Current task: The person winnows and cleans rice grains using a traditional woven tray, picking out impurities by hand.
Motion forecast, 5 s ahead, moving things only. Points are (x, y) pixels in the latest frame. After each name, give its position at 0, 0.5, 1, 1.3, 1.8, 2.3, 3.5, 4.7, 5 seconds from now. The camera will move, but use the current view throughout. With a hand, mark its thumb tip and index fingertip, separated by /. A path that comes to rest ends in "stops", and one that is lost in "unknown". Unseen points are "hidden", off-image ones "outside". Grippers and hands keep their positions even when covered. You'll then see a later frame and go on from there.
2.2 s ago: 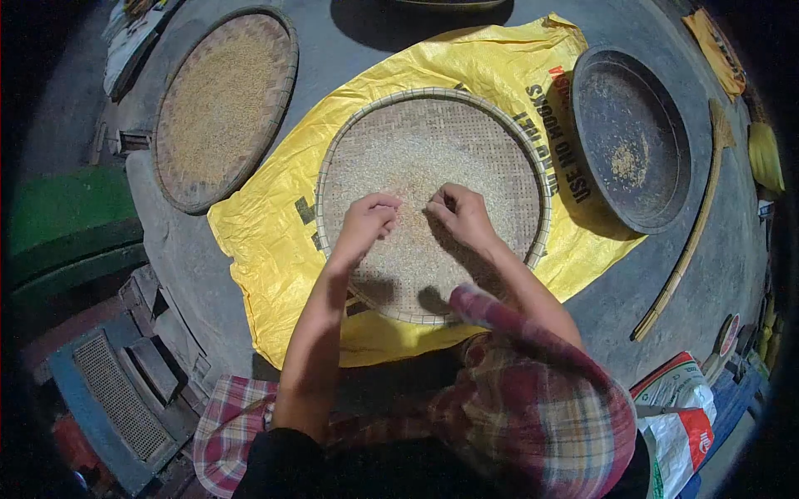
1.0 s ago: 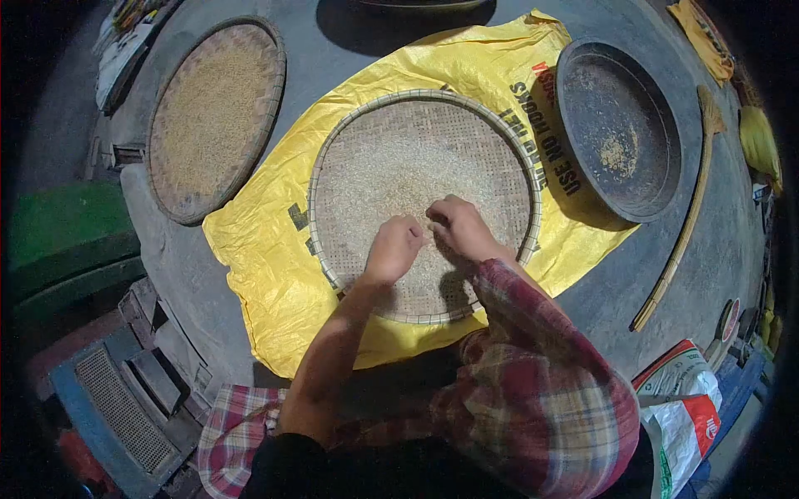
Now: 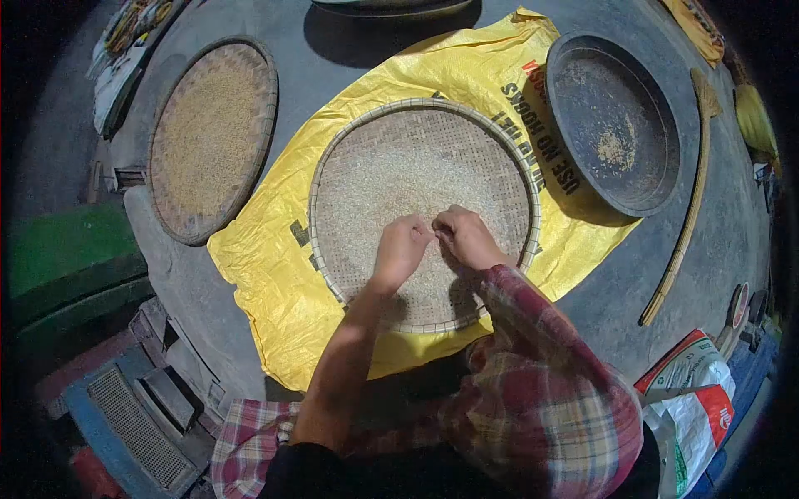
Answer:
left hand: (427, 236)/(420, 231) (411, 214)/(404, 207) (409, 191)/(403, 188) (402, 209)/(401, 210) (401, 228)/(400, 224) (400, 237)/(398, 233) (412, 240)/(410, 237) (407, 244)/(408, 247) (420, 252)/(415, 247)
right hand: (442, 231)/(443, 225) (436, 222)/(439, 213) (428, 219)/(431, 212) (434, 210)/(435, 208) (421, 225)/(423, 217) (436, 230)/(432, 227) (426, 224)/(428, 218) (442, 241)/(441, 236) (448, 241)/(450, 237)

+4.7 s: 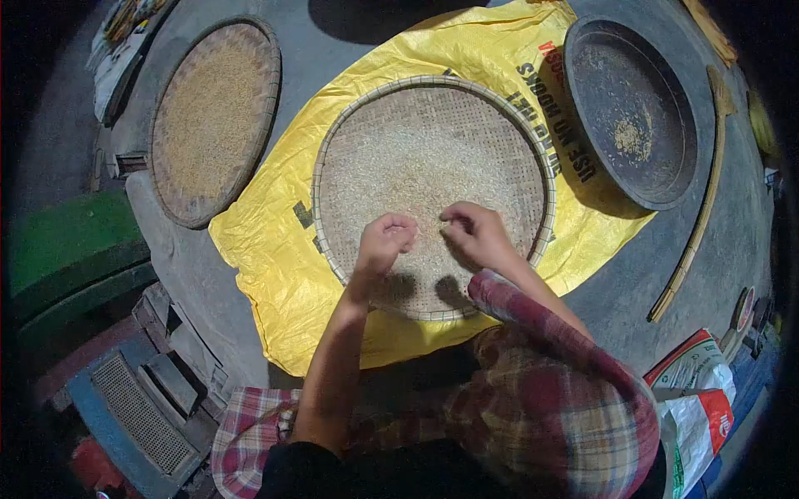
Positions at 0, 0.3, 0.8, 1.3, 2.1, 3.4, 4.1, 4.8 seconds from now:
left hand: (415, 227)/(417, 230) (429, 236)/(424, 231) (428, 227)/(424, 222) (457, 230)/(457, 213) (419, 242)/(417, 242) (415, 220)/(410, 215) (404, 216)/(396, 215) (387, 197)/(382, 194)
right hand: (453, 225)/(451, 220) (459, 225)/(461, 221) (458, 219)/(454, 218) (453, 210)/(443, 212) (521, 184)/(511, 185) (434, 214)/(429, 204) (433, 196)/(431, 189) (411, 191)/(411, 186)

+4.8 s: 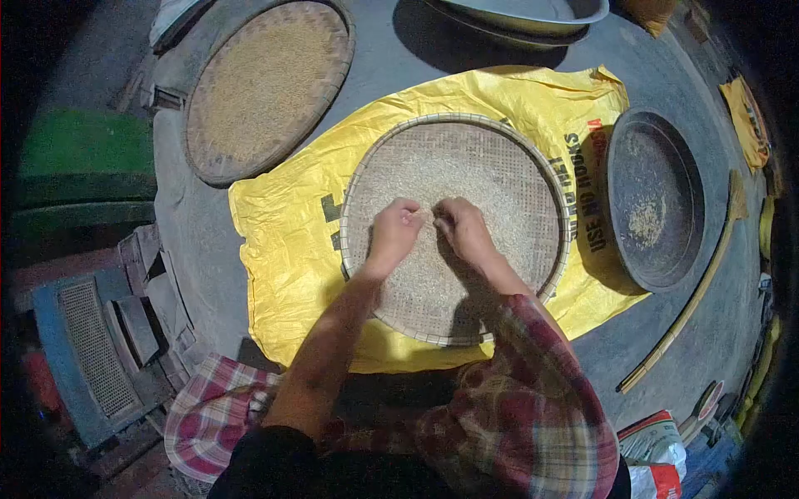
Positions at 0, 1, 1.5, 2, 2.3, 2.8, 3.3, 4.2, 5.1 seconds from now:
left hand: (419, 217)/(415, 213) (424, 214)/(411, 214) (440, 239)/(435, 235) (442, 260)/(439, 252) (446, 243)/(438, 240) (453, 264)/(443, 259) (445, 264)/(441, 258) (441, 258)/(435, 252) (450, 253)/(445, 251)
right hand: (445, 218)/(446, 213) (448, 231)/(453, 228) (464, 239)/(467, 232) (459, 234)/(461, 230) (462, 249)/(466, 242) (467, 262)/(470, 255) (462, 259)/(466, 255) (460, 262)/(464, 255) (482, 253)/(483, 251)

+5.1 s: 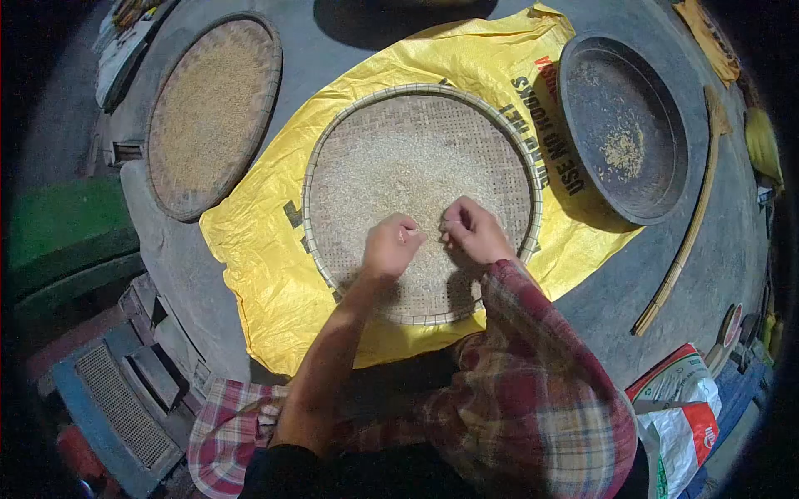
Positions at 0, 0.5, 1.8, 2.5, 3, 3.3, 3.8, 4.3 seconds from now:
left hand: (414, 230)/(409, 229) (419, 216)/(414, 213) (401, 200)/(389, 201) (390, 235)/(387, 230) (396, 232)/(393, 229) (411, 235)/(407, 229) (413, 242)/(408, 238) (413, 249)/(407, 246)
right hand: (447, 222)/(448, 220) (449, 224)/(449, 220) (439, 198)/(443, 204) (424, 224)/(429, 218) (446, 221)/(449, 218) (431, 235)/(435, 230) (441, 229)/(445, 226) (434, 235)/(437, 231)

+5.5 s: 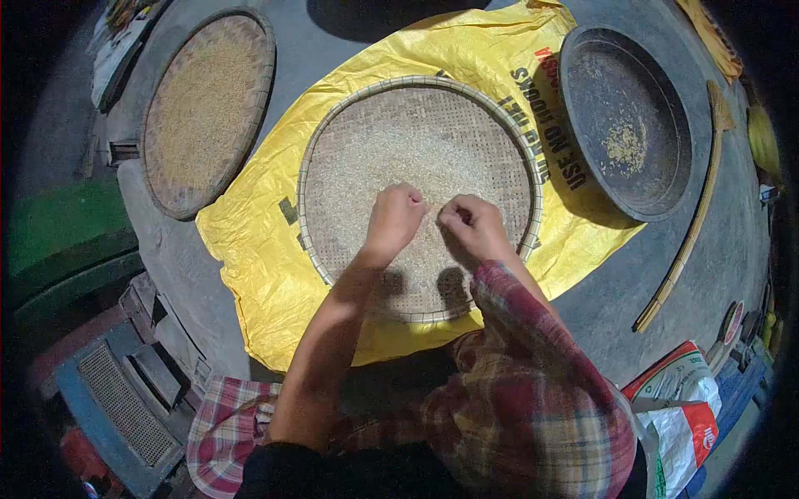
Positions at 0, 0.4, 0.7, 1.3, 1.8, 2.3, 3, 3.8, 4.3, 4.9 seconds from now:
left hand: (423, 205)/(417, 203) (418, 228)/(411, 222) (419, 230)/(416, 225) (443, 237)/(445, 223) (417, 236)/(415, 228) (389, 416)/(461, 410) unknown
right hand: (448, 219)/(451, 212) (433, 213)/(437, 204) (458, 214)/(460, 213) (451, 212)/(446, 212) (616, 144)/(600, 133) (624, 172)/(621, 173) (528, 183)/(532, 190) (532, 185)/(537, 190) (527, 184)/(533, 190) (523, 187)/(528, 190)

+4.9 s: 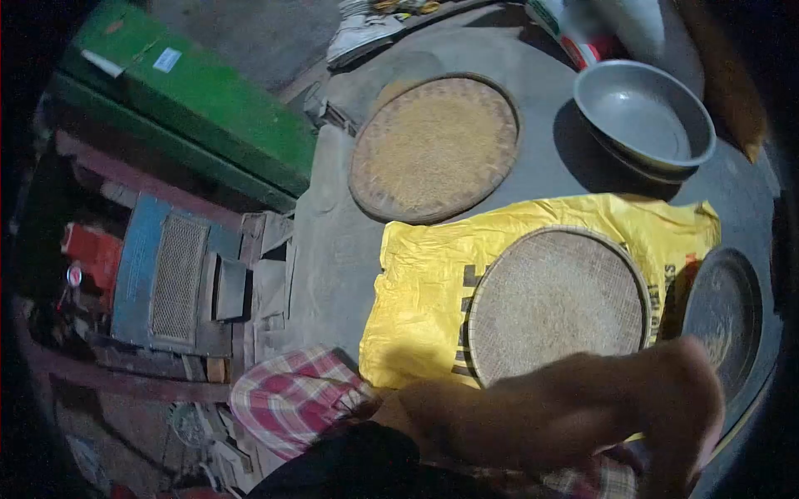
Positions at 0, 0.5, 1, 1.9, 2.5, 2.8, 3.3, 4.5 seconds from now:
round woven bamboo sieve tray with white rice: (559, 319) (559, 319) (559, 319) (561, 326) (560, 335) (560, 332) (568, 324) (571, 335)
left hand: (666, 492)/(682, 490) outside outside (471, 325)/(462, 307) (478, 345)/(484, 337) (472, 347)/(476, 340) (472, 351)/(486, 343) (479, 342)/(487, 338)
right hand: (632, 354)/(634, 358) (633, 353)/(634, 359) (636, 352)/(635, 359) (624, 371)/(641, 368) (635, 354)/(637, 352) (640, 346)/(642, 344) (642, 346)/(644, 346) (645, 353)/(646, 358)

